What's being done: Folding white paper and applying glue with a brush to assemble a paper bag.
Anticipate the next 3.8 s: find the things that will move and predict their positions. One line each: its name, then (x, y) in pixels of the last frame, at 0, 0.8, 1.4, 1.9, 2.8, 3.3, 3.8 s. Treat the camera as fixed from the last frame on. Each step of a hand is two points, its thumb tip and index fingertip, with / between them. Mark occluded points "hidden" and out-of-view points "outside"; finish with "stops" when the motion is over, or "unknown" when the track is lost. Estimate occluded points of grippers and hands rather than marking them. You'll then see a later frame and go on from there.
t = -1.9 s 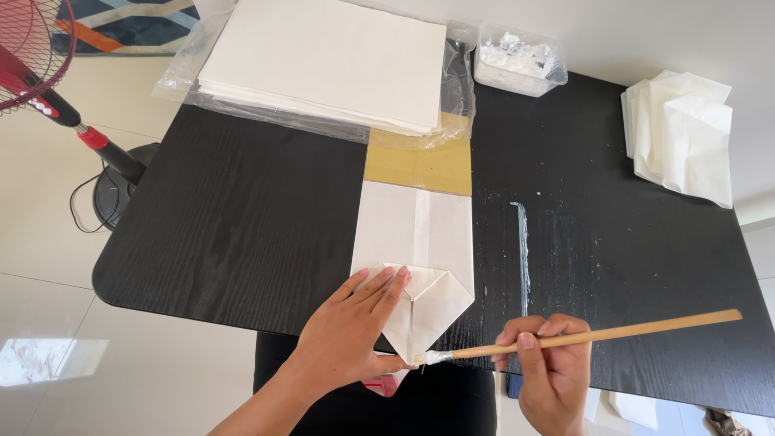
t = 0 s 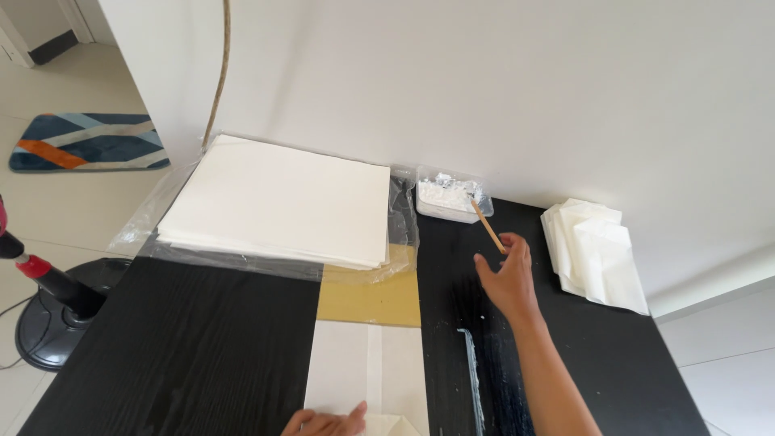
wooden-handled glue brush: (486, 224) (491, 246) stops
white folded paper bag: (367, 381) (373, 404) (373, 406) (373, 407) outside outside outside
yellow cardboard template: (369, 292) (369, 292) (369, 292) (369, 292) (389, 349) outside (380, 430)
left hand: (357, 435)/(362, 402) outside/(367, 369) outside/(368, 382) outside outside outside outside
right hand: (479, 257)/(501, 238) outside/(399, 415) outside/(394, 433) outside (390, 336)/(416, 309) outside (366, 380)/(392, 342)

